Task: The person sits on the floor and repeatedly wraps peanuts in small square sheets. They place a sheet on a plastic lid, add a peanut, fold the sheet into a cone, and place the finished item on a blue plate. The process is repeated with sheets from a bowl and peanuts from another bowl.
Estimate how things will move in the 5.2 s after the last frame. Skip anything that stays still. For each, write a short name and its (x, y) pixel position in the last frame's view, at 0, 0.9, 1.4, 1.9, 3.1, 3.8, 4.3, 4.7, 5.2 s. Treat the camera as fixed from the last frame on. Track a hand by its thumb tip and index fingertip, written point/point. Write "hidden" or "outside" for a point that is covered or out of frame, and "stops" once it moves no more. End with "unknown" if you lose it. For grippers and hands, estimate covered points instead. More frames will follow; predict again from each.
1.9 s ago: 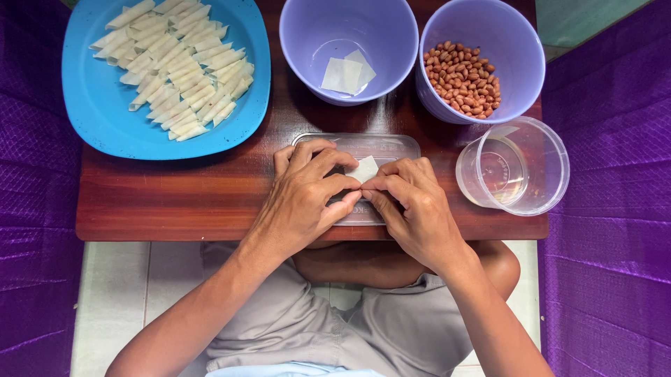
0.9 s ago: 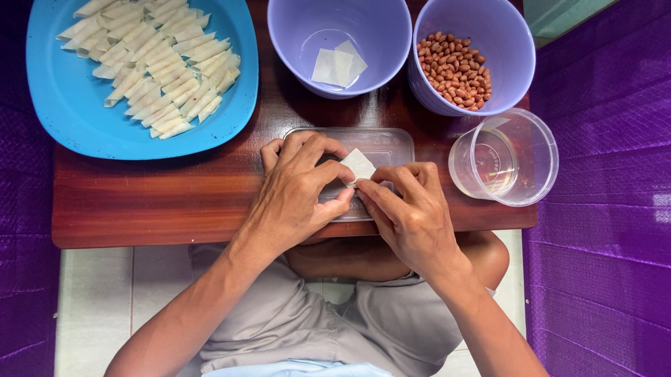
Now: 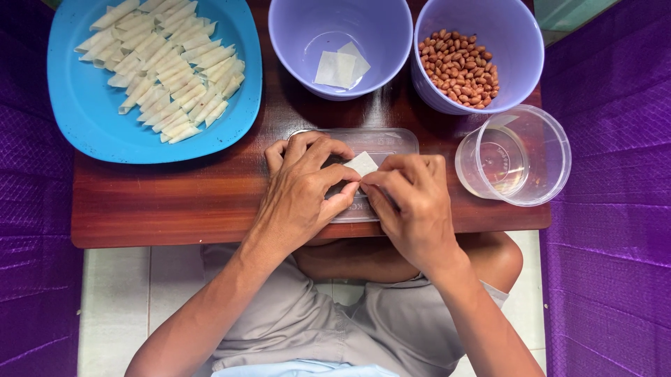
small white wrapper sheet (first): (361, 167) (363, 166) (360, 163) (358, 162) (407, 194) (388, 191) (379, 188) stops
left hand: (356, 187)/(354, 184) (357, 182)/(353, 179) (355, 179)/(354, 173) (347, 170)/(348, 160) (408, 203)/(411, 189) (402, 201)/(391, 194) (389, 200)/(383, 196) (390, 202)/(386, 198) (392, 209)/(386, 204)
right hand: (366, 181)/(365, 181) (371, 182)/(368, 182) (365, 174)/(365, 173) (368, 171)/(364, 169) (411, 187)/(398, 194) (401, 194)/(393, 183) (390, 194)/(388, 185) (394, 195)/(385, 185) (392, 197)/(390, 188)

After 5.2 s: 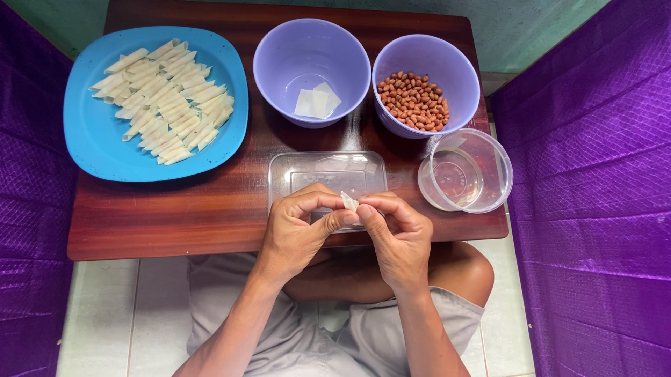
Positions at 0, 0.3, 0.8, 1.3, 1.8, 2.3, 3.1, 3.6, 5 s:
small white wrapper sheet (first): (349, 202) (351, 203) (351, 203) (347, 225) (337, 239) (330, 252) (258, 241) (167, 208) (168, 157)
left hand: (359, 214)/(354, 211) (358, 212)/(358, 210) (359, 214)/(353, 209) (362, 241)/(350, 216) (349, 260)/(349, 238) (329, 257)/(329, 242) (263, 257)/(261, 238) (152, 227)/(142, 192) (122, 181)/(111, 166)
right hand: (361, 207)/(360, 199) (363, 203)/(361, 197) (363, 207)/(359, 206) (352, 229)/(345, 225) (343, 248)/(344, 243) (327, 256)/(330, 243) (263, 247)/(270, 210) (174, 213)/(169, 170) (164, 159)/(168, 148)

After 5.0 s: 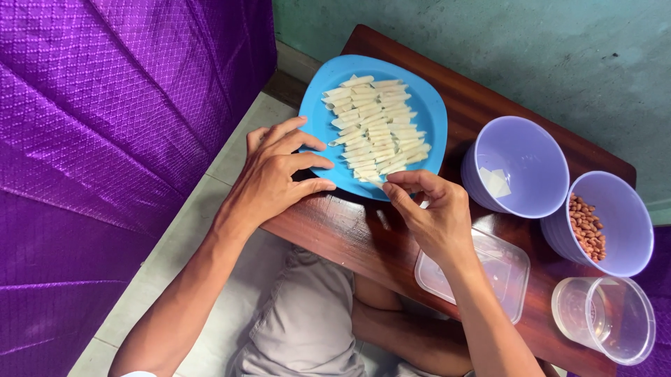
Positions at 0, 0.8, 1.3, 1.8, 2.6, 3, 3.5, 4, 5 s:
small white wrapper sheet (first): (379, 184) (355, 177) (327, 164) (331, 160) (327, 162) stops
small white wrapper sheet (second): (490, 182) (490, 182) (490, 182) (490, 182) (490, 182) (490, 182) (487, 195) (485, 208) (543, 203)
blue plastic plate: (373, 127) (371, 140) (369, 138) (370, 141) (366, 140) (357, 140) stops
wide purple bowl for wrapper sheets: (518, 168) (518, 168) (518, 168) (518, 168) (518, 168) (518, 168) (496, 186) (492, 185) (520, 180)
left hand: (333, 185)/(329, 169) (318, 180)/(318, 171) (318, 162)/(318, 160) (322, 159)/(319, 160) (338, 168)/(337, 169) (450, 203)/(460, 196) (471, 198)/(495, 179) (481, 199)/(481, 196) (545, 191)/(543, 190)
right hand: (382, 187)/(387, 179) (359, 179)/(359, 170) (333, 173)/(334, 158) (340, 169)/(340, 153) (372, 196)/(376, 182) (520, 230)/(532, 209) (500, 249)/(501, 245) (503, 249)/(504, 245) (532, 246)/(548, 230)

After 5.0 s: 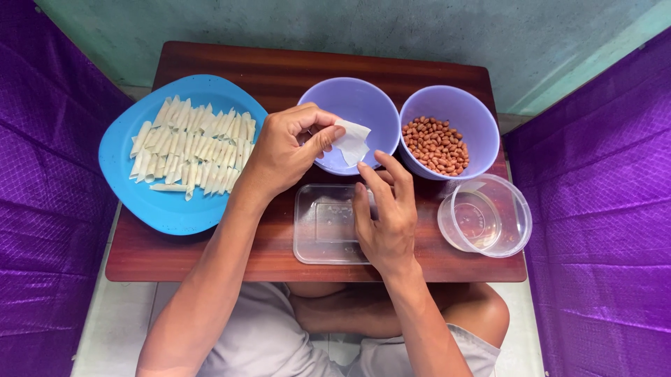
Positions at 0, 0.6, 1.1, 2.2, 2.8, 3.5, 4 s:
small white wrapper sheet (second): (351, 140) (368, 196) (364, 213) (369, 220) (371, 222) (374, 223) (379, 223)
left hand: (342, 129)/(344, 129) (362, 200)/(362, 195) (357, 206)/(362, 211) (365, 217)/(362, 206) (371, 224)/(367, 207) (368, 221)/(370, 221) (373, 231)/(373, 220)
right hand: (364, 184)/(360, 165) (380, 202)/(390, 181) (375, 214)/(386, 196) (376, 210)/(374, 208) (382, 210)/(378, 209) (369, 214)/(373, 199) (388, 207)/(383, 204)

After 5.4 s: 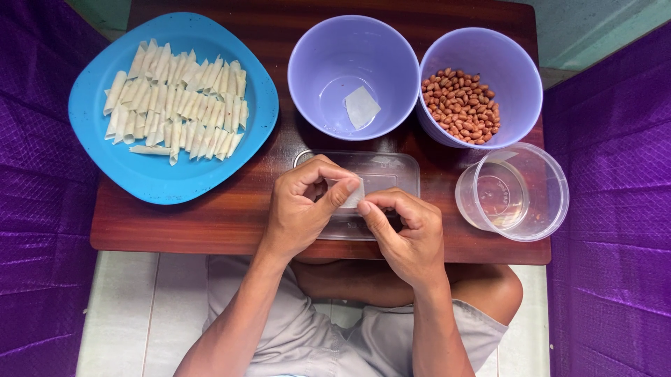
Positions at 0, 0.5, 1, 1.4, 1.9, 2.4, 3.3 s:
left hand: (358, 181)/(358, 177) (355, 185)/(353, 158) (344, 215)/(349, 192) (342, 212)/(343, 184) (315, 191)/(333, 174) (328, 193)/(333, 174) (335, 198)/(334, 168)
right hand: (362, 204)/(360, 205) (372, 199)/(379, 178) (386, 215)/(372, 196) (384, 211)/(369, 198) (389, 206)/(375, 197) (362, 210)/(365, 208) (384, 193)/(380, 195)

